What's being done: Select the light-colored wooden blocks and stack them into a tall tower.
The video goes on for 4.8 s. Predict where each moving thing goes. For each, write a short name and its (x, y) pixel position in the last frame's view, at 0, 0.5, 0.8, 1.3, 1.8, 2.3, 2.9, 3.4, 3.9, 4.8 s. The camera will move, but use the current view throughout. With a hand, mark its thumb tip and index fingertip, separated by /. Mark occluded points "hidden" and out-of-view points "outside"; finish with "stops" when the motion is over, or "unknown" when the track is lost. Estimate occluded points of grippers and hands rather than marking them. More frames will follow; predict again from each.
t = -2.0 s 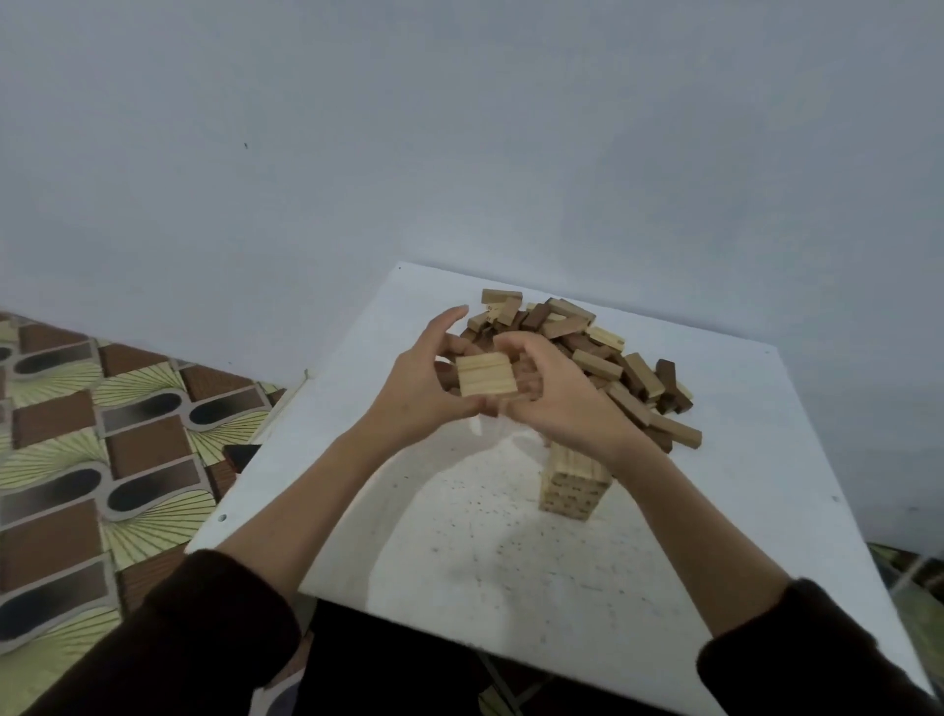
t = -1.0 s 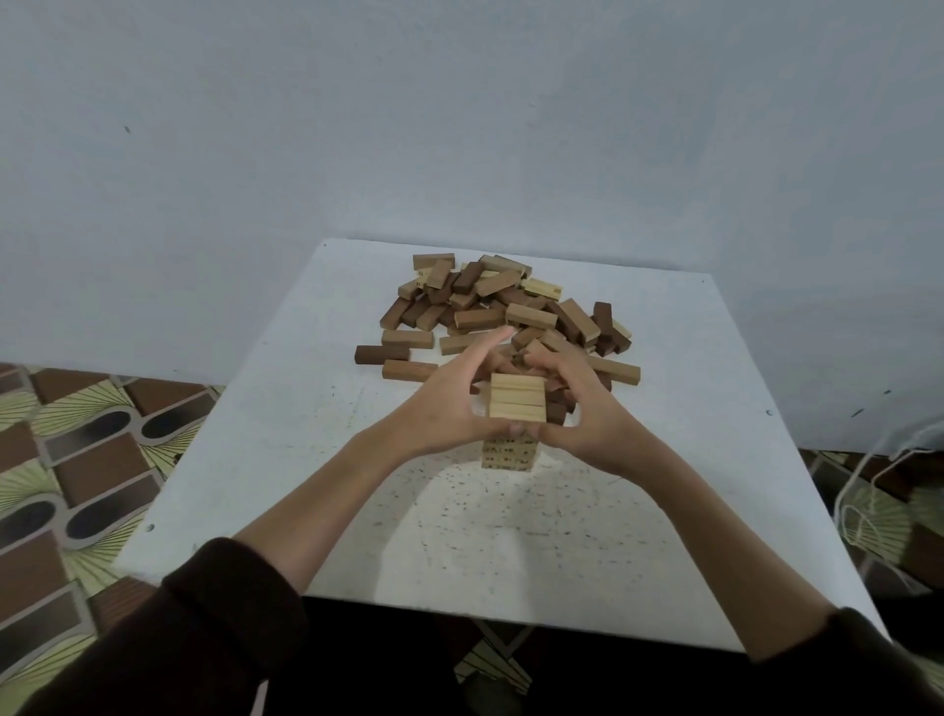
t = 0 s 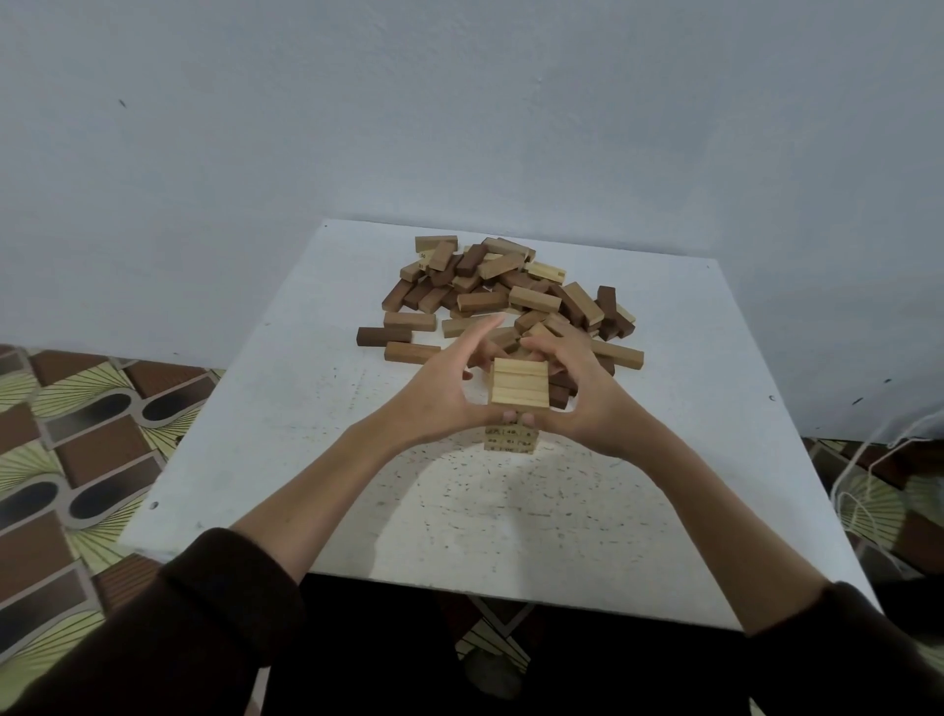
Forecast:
left hand: (521, 414)/(503, 315) (532, 435)/(484, 346) (528, 433)/(491, 350) (528, 431)/(491, 348) (521, 418)/(494, 317) (521, 411)/(497, 318) (476, 353)/(511, 347) (474, 357)/(513, 348) (478, 358)/(500, 346) (507, 432)/(482, 334)
right hand: (516, 416)/(517, 343) (497, 417)/(547, 352) (500, 412)/(546, 353) (500, 413)/(543, 354) (517, 414)/(538, 324) (514, 413)/(528, 327) (552, 358)/(515, 367) (533, 363)/(512, 359) (517, 413)/(533, 344) (512, 424)/(537, 328)

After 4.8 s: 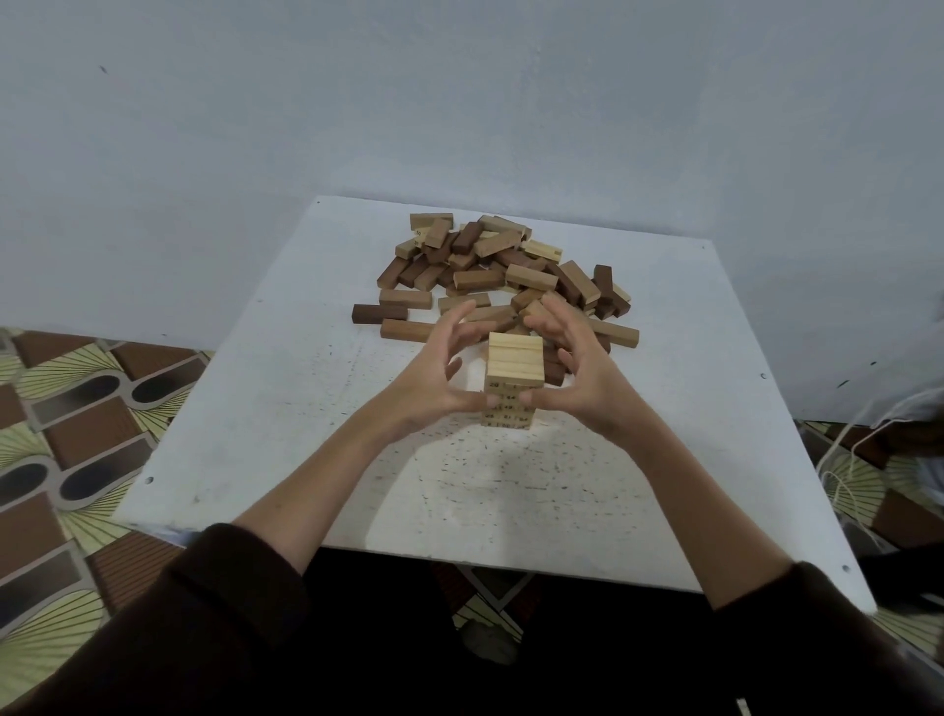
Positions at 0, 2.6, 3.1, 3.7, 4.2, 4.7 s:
left hand: (504, 406)/(480, 310) (496, 279)/(502, 267) (547, 261)/(556, 259) (537, 249)/(542, 251) (535, 221)/(541, 210) (517, 161)/(514, 152)
right hand: (510, 397)/(535, 303) (585, 329)/(589, 307) (632, 294)/(623, 273) (604, 232)/(608, 234) (566, 251)/(559, 256) (523, 174)/(527, 180)

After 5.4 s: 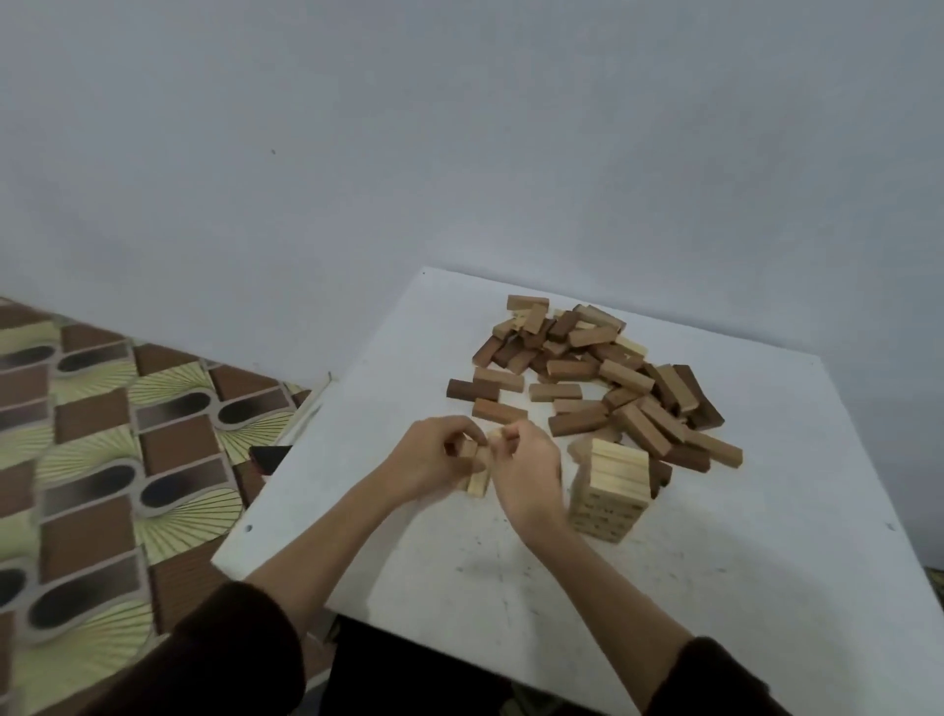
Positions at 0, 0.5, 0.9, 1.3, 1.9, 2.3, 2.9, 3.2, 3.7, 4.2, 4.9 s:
row of three light wooden blocks: (475, 465) (479, 470) (477, 473) (477, 476) (482, 416) (613, 429) (620, 463) stops
left hand: (483, 465)/(484, 450) (480, 473)/(471, 421) (476, 499)/(481, 424) (481, 502)/(482, 425) (482, 445)/(480, 357) (616, 458)/(620, 357) (627, 506)/(627, 392) (621, 499)/(627, 392) (630, 502)/(628, 393) (638, 443)/(599, 399) (603, 436)/(595, 411)
right hand: (498, 428)/(496, 437) (511, 454)/(499, 432) (474, 494)/(486, 432) (474, 497)/(487, 429) (483, 436)/(485, 356) (608, 459)/(621, 376) (617, 496)/(635, 409) (615, 497)/(633, 412) (606, 495)/(624, 416) (638, 480)/(643, 413) (665, 446)/(622, 429)

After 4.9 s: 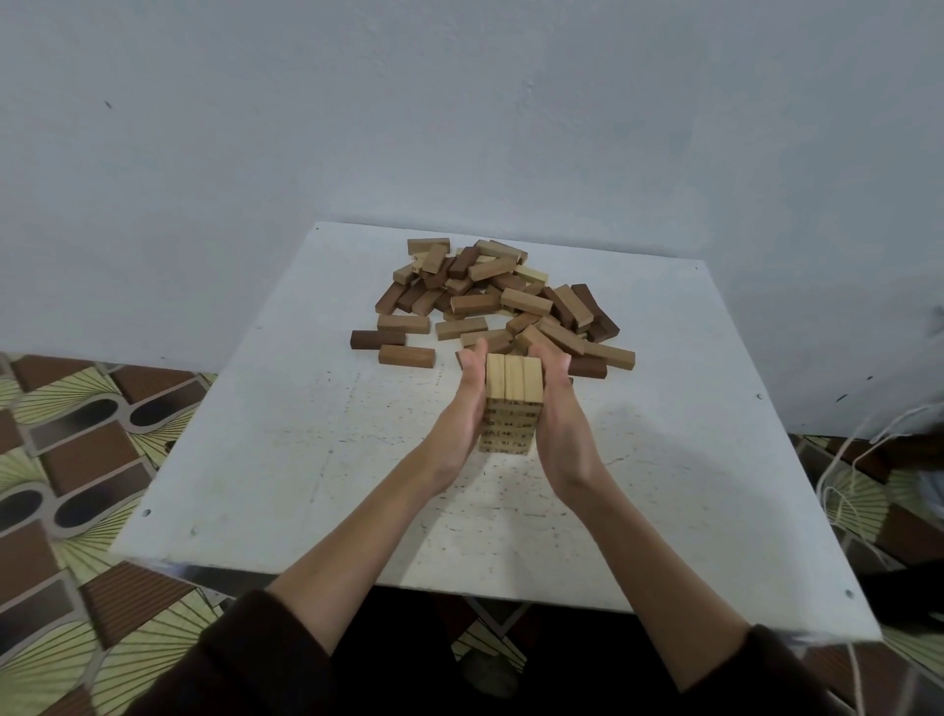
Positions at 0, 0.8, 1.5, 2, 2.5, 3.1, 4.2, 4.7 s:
left hand: (476, 347)/(488, 334) (515, 419)/(489, 328) (516, 411)/(493, 323) (511, 428)/(488, 331) (512, 427)/(490, 331) (509, 436)/(495, 339) (458, 422)/(467, 337) (471, 316)/(483, 291)
right hand: (546, 351)/(517, 347) (511, 417)/(532, 330) (515, 412)/(524, 332) (505, 426)/(523, 337) (507, 422)/(522, 337) (510, 435)/(522, 348) (567, 416)/(549, 331) (510, 302)/(504, 284)

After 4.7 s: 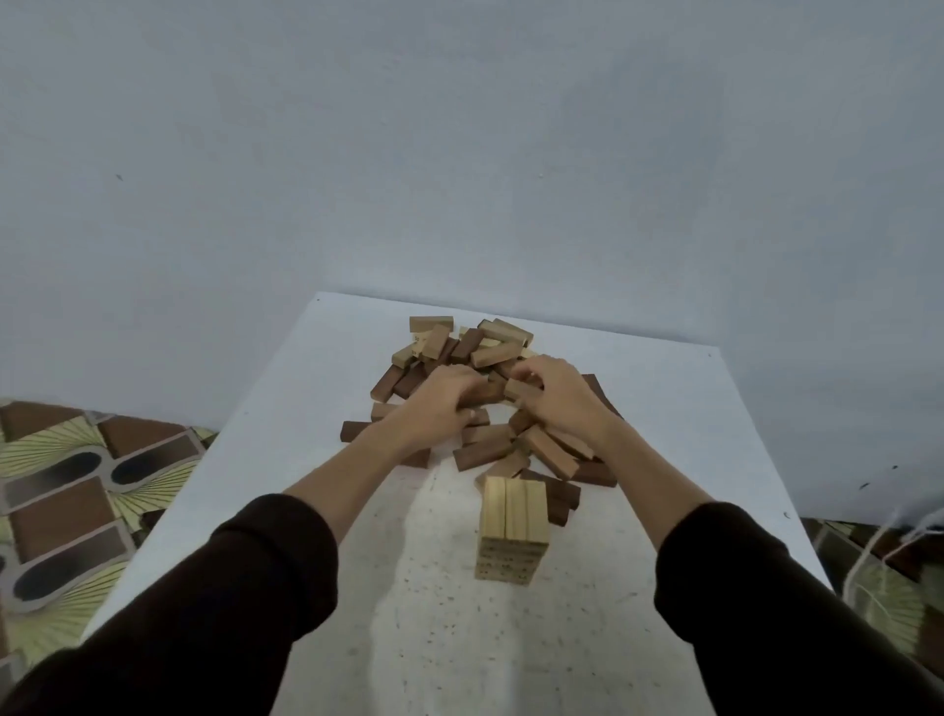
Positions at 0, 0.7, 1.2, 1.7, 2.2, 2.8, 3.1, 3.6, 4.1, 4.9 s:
row of three light wooden blocks: hidden hidden hidden hidden (469, 337) (343, 490) (355, 505) (365, 503) stops
left hand: (472, 409)/(485, 381) (505, 381)/(507, 384) (512, 393)/(509, 384) (490, 345)/(476, 357) (466, 314)/(466, 344) (341, 502)/(314, 504) (364, 501)/(311, 505) (368, 506)/(344, 477) (361, 523)/(353, 442) (359, 523)/(340, 444)
right hand: (514, 396)/(508, 375) (558, 359)/(552, 354) (561, 353)/(549, 349) (539, 361)/(537, 362) (465, 328)/(473, 318) (344, 436)/(360, 428) (376, 485)/(394, 508) (390, 493)/(392, 479) (417, 490)/(403, 461) (406, 500)/(391, 466)

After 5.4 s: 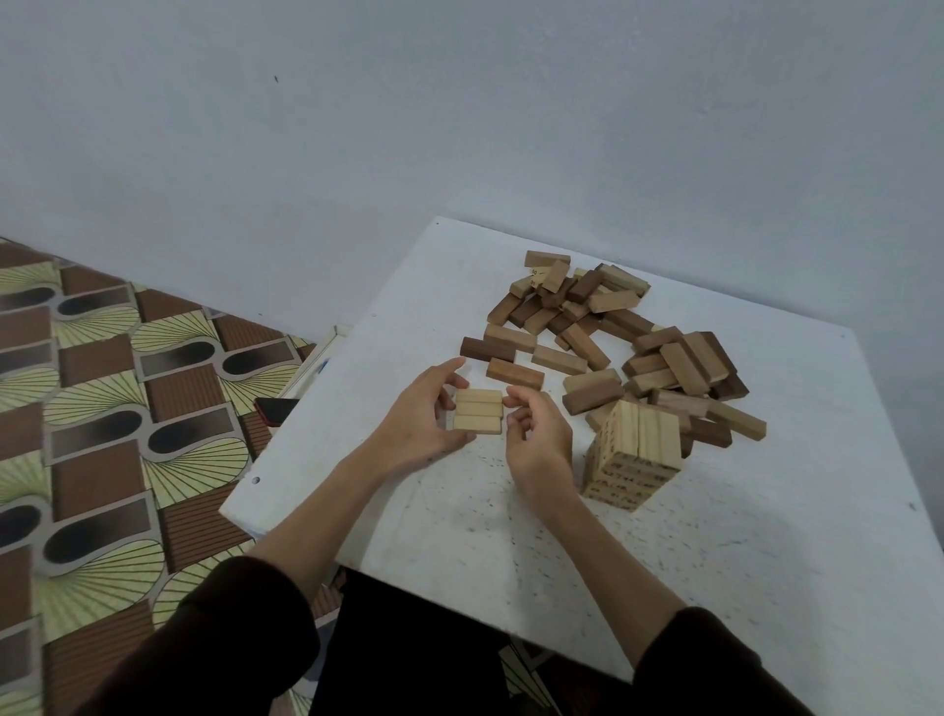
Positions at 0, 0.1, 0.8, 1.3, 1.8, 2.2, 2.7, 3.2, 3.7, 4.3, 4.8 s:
row of three light wooden blocks: (478, 410) (478, 410) (480, 410) (479, 412) (474, 389) (534, 341) (661, 417) (654, 426) stops
left hand: (475, 429)/(465, 358) (477, 429)/(466, 357) (479, 428)/(464, 353) (479, 430)/(463, 353) (482, 409)/(457, 330) (525, 372)/(510, 272) (659, 450)/(657, 334) (654, 462)/(655, 347) (657, 468)/(655, 347) (671, 478)/(636, 353) (642, 488)/(657, 400)
right hand: (517, 416)/(508, 386) (516, 417)/(507, 388) (514, 416)/(505, 391) (513, 415)/(507, 390) (498, 389)/(496, 353) (531, 364)/(539, 300) (662, 451)/(673, 374) (655, 460)/(665, 381) (647, 467)/(658, 379) (644, 465)/(673, 382) (642, 471)/(674, 393)

